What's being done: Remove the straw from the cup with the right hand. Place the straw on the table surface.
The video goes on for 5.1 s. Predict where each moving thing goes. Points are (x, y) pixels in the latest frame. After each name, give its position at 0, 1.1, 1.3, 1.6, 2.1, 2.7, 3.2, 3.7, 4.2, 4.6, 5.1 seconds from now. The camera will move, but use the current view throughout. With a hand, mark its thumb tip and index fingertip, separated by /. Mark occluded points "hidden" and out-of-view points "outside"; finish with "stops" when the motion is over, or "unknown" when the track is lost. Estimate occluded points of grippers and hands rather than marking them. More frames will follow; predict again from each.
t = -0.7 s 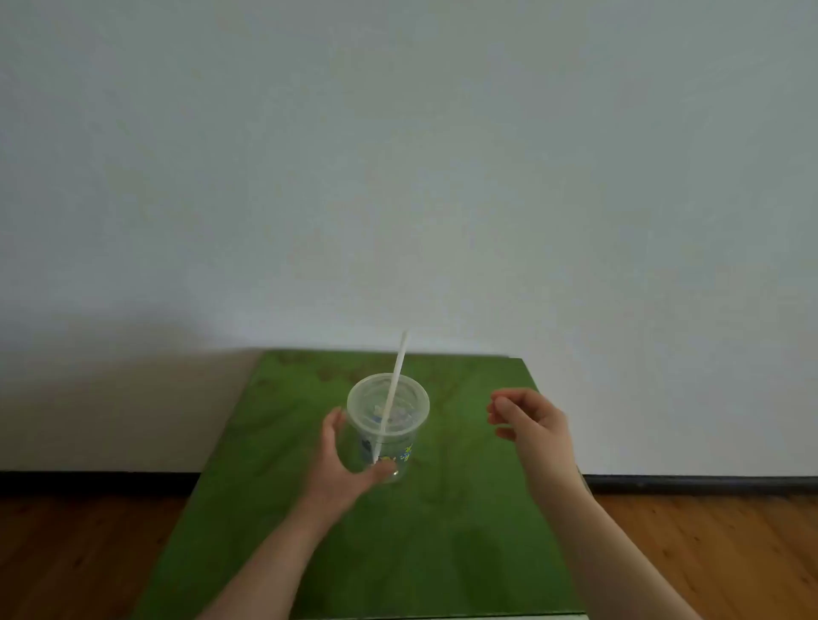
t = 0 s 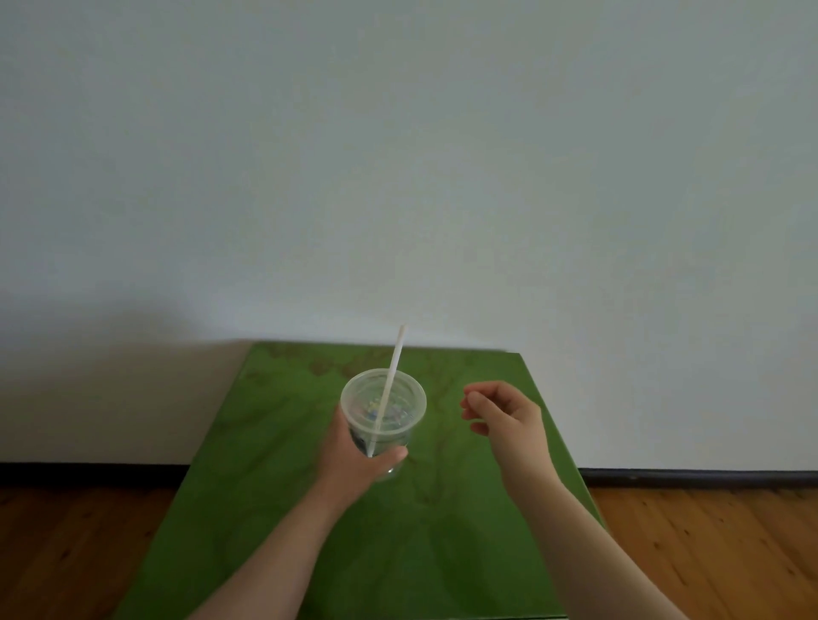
white plastic straw: (386, 391) (391, 381) (395, 369) (399, 359) (405, 343) (414, 330) (431, 305) (457, 341) (477, 406) (468, 438) (471, 465)
right hand: (469, 397)/(463, 396) (387, 370)/(388, 374) (392, 359)/(391, 362) (395, 349)/(393, 350) (402, 332)/(399, 333) (411, 319)/(409, 318) (430, 294)/(428, 295) (458, 307)/(454, 304) (474, 367)/(472, 367) (464, 400)/(466, 398) (471, 428)/(470, 430)

